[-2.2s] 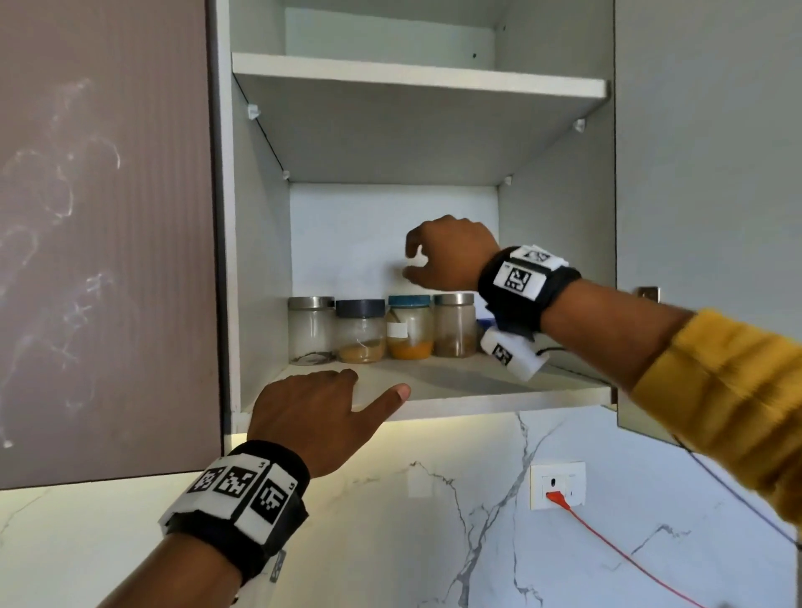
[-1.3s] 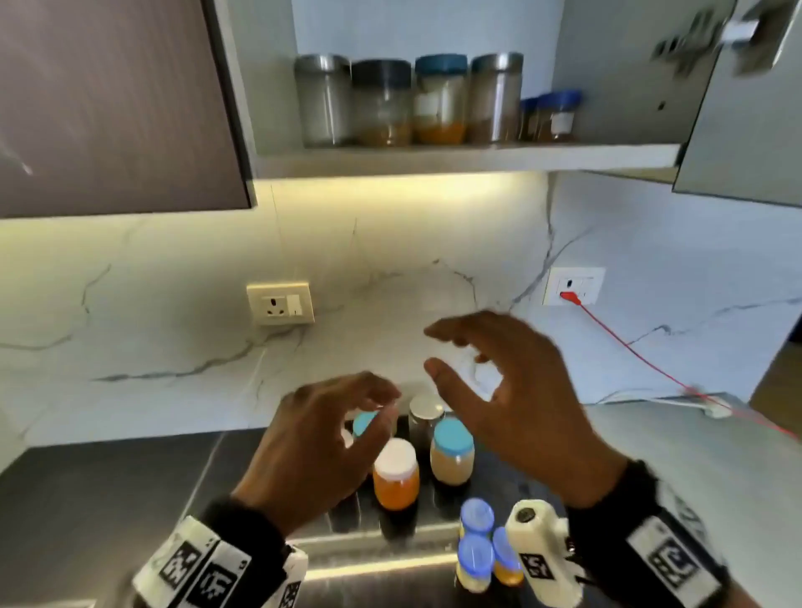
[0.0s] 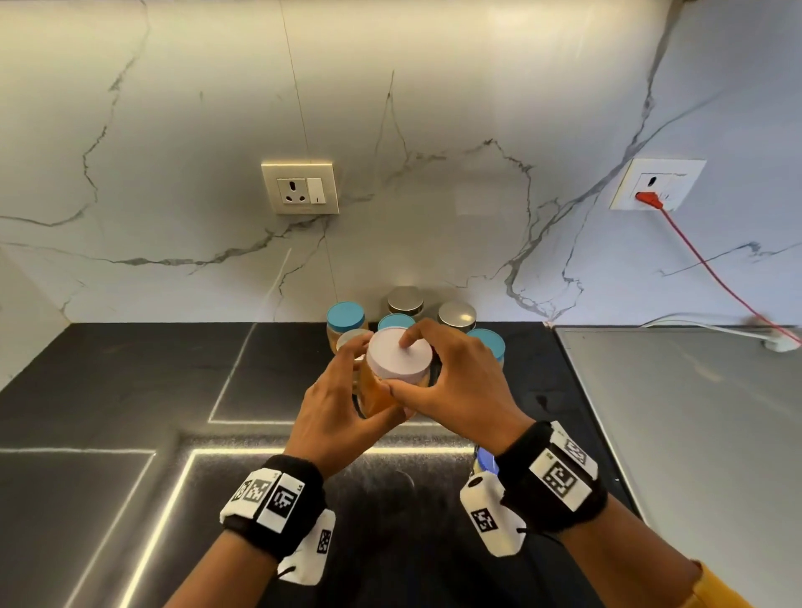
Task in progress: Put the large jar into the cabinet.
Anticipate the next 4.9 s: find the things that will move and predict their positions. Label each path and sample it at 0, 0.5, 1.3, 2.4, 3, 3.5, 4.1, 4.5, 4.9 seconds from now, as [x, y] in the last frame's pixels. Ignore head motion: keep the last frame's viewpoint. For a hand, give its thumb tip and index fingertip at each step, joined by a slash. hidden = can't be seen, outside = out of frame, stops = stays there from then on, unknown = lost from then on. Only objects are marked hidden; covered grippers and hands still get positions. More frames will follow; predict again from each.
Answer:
white-lidded jar of orange powder: [396, 371] [377, 384] [382, 395] outside outside outside outside outside outside
teal-lidded jar of brown powder: [489, 347] [489, 347] [486, 345] outside outside outside outside stops
left hand: [414, 408]/[379, 338] [405, 421]/[362, 349] [414, 433]/[370, 351] unknown
right hand: [381, 387]/[404, 342] [448, 348]/[454, 324] [472, 359]/[501, 320] unknown

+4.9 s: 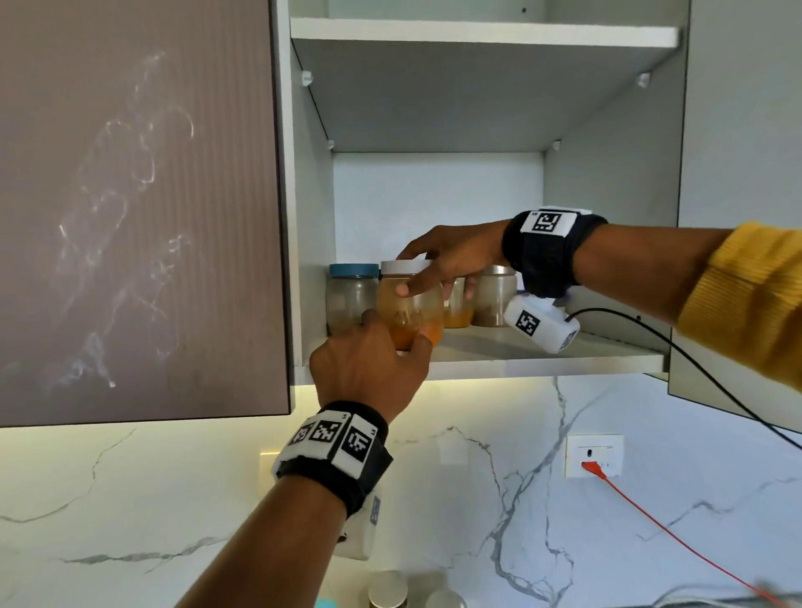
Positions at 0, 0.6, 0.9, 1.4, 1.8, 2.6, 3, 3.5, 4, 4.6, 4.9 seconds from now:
left hand: [423, 327]/[390, 347] [414, 340]/[386, 383] [413, 343]/[388, 381] [418, 342]/[389, 383] [449, 324]/[446, 331] outside outside outside outside outside outside
right hand: [397, 290]/[398, 272] [411, 291]/[408, 271] [409, 297]/[408, 274] [408, 284]/[406, 237] [402, 292]/[400, 266] outside outside outside outside outside outside

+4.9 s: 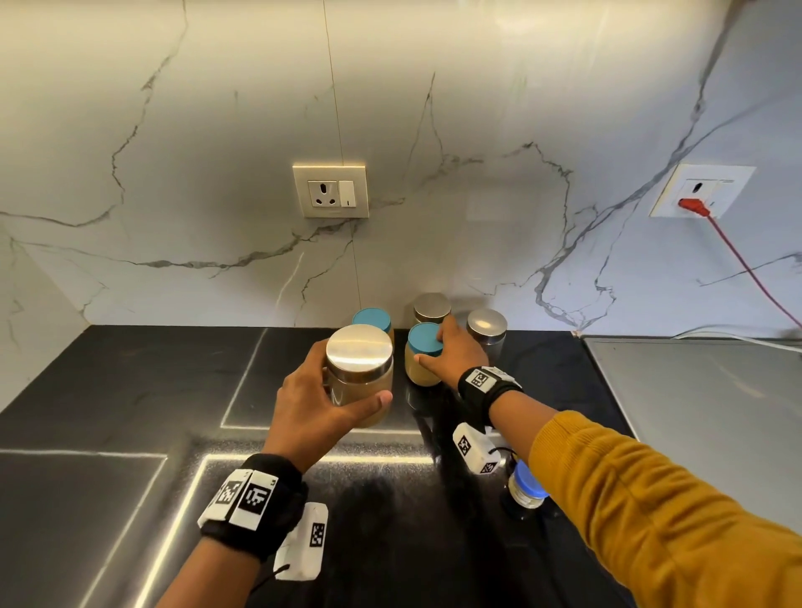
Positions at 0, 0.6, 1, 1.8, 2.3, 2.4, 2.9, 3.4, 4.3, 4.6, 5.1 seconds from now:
steel-lidded jar of beige powder: [360, 374] [357, 367] [408, 279] hidden outside outside outside outside outside outside outside
teal-lidded jar of pale yellow powder: [425, 353] [436, 342] [533, 267] outside outside outside outside outside stops
left hand: [387, 402]/[352, 342] [387, 398]/[347, 327] [457, 323]/[394, 212] unknown
right hand: [417, 358]/[440, 335] [424, 340]/[455, 314] [543, 250]/[594, 202] unknown

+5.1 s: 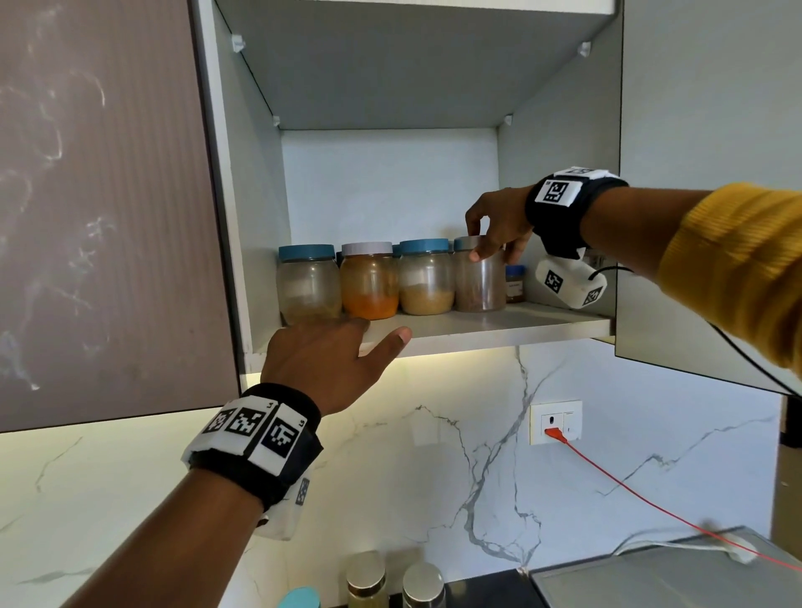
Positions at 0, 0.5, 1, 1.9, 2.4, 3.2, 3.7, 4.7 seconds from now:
steel-lidded jar of dark spice: [424, 588] [424, 588] [424, 588] [424, 588] [415, 603] [365, 602] outside outside
left hand: [402, 333]/[364, 347] [403, 331]/[365, 343] [402, 330]/[369, 333] outside outside outside/[352, 587] outside outside/[299, 603]
right hand: [474, 261]/[477, 242] [468, 257]/[473, 240] [428, 223]/[444, 223] outside/[408, 593] outside/[420, 569] outside/[374, 567] [347, 592]/[352, 588] [351, 589]/[366, 550]

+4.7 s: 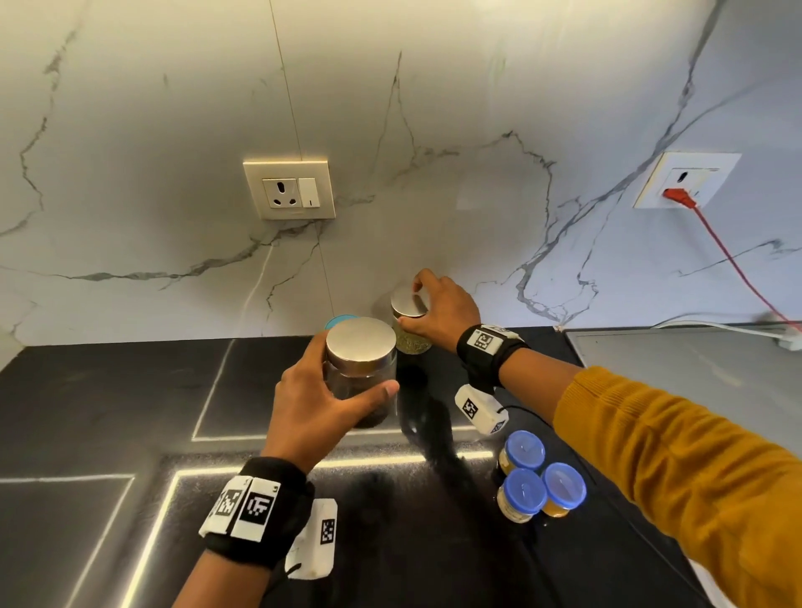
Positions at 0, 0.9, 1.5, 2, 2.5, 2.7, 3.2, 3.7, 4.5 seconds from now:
steel-lidded jar of dark spice: [361, 371] hidden hidden outside outside outside outside outside outside
steel-lidded jar of green seeds: [411, 321] outside outside outside outside outside outside stops

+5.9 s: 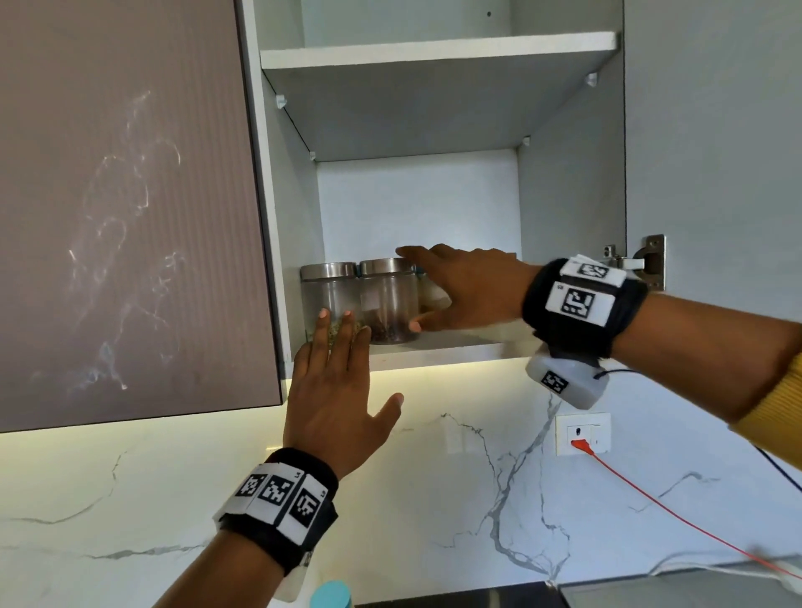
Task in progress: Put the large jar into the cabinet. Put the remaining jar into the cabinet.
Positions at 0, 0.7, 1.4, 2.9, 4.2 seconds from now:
small blue-lidded jar of beige powder: hidden outside outside [476, 378] [444, 322]
small blue-lidded jar of orange powder: hidden outside outside [549, 361] [536, 306]
left hand: [399, 392]/[361, 336] outside outside [464, 344]/[458, 320] [459, 322]/[436, 284]
right hand: [412, 324]/[400, 247] outside outside [536, 349]/[550, 315] [541, 289]/[547, 281]

